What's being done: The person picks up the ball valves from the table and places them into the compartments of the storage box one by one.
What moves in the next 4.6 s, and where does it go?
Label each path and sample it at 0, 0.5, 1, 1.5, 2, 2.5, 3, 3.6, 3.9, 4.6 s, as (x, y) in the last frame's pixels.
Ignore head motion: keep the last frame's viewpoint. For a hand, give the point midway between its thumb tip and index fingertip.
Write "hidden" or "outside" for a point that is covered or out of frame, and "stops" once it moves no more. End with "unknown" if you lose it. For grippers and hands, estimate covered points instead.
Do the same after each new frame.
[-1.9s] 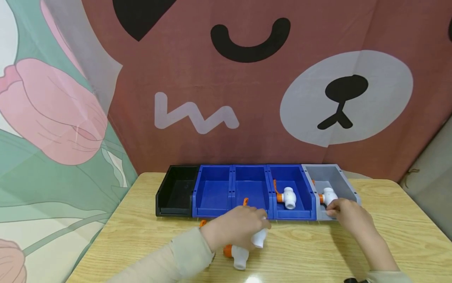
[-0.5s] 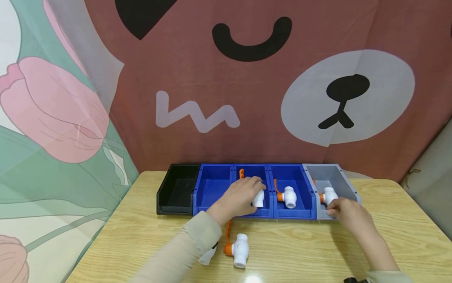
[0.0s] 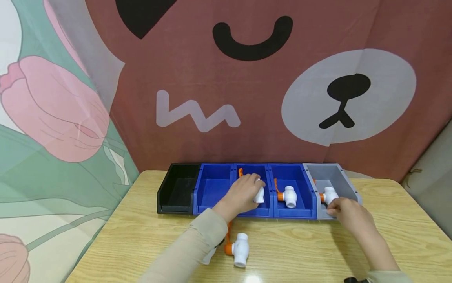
left hand: (263, 196) (263, 196) (262, 198) (260, 198) (261, 197) (262, 198) (264, 192) (265, 205) (263, 214) (259, 231)

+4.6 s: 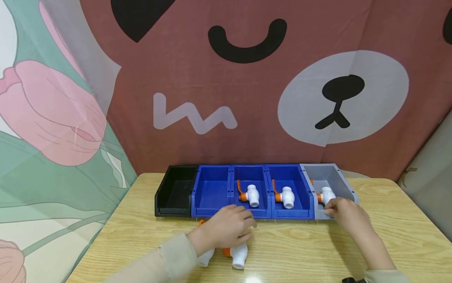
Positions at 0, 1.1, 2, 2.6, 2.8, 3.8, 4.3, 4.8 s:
white ball valve with orange handle: (237, 252) (237, 252) (238, 253) (235, 255) (232, 253) (222, 228) (222, 215) (219, 202)
left hand: (256, 232) (249, 257) (248, 259) (244, 260) (242, 259) (231, 234) (231, 221) (228, 207)

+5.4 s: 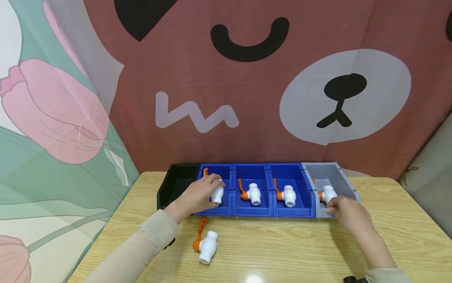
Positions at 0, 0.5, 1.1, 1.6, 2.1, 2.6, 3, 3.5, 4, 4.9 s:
left hand: (223, 197) (225, 193) (225, 196) (225, 197) (226, 197) (226, 197) (226, 196) (227, 194) (225, 195) (220, 218)

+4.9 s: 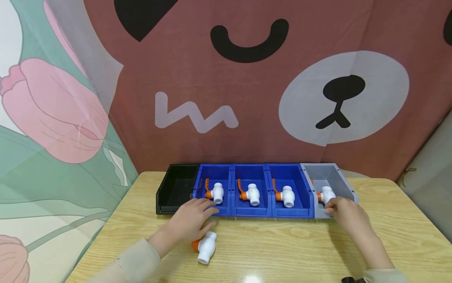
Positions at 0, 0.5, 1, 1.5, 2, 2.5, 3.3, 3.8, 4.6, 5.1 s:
white ball valve with orange handle: (206, 248) (206, 248) (206, 248) (206, 248) (206, 249) (205, 250) (197, 256) (185, 251) (171, 236) (169, 226)
left hand: (219, 218) (218, 230) (223, 246) (220, 256) (217, 256) (215, 257) (206, 265) (193, 259) (180, 242) (178, 230)

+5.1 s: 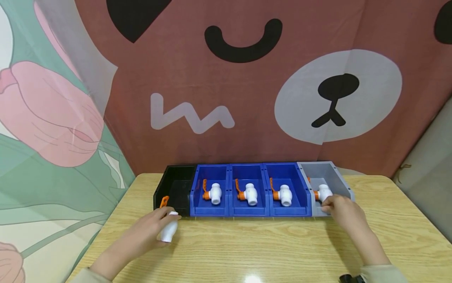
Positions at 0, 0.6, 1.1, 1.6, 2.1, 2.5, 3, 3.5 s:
white ball valve with orange handle: (167, 227) (168, 214) (170, 202) (173, 194) (176, 190) (179, 190) (180, 192) (180, 194)
left hand: (176, 232) (175, 215) (177, 203) (179, 194) (182, 191) (186, 191) stops

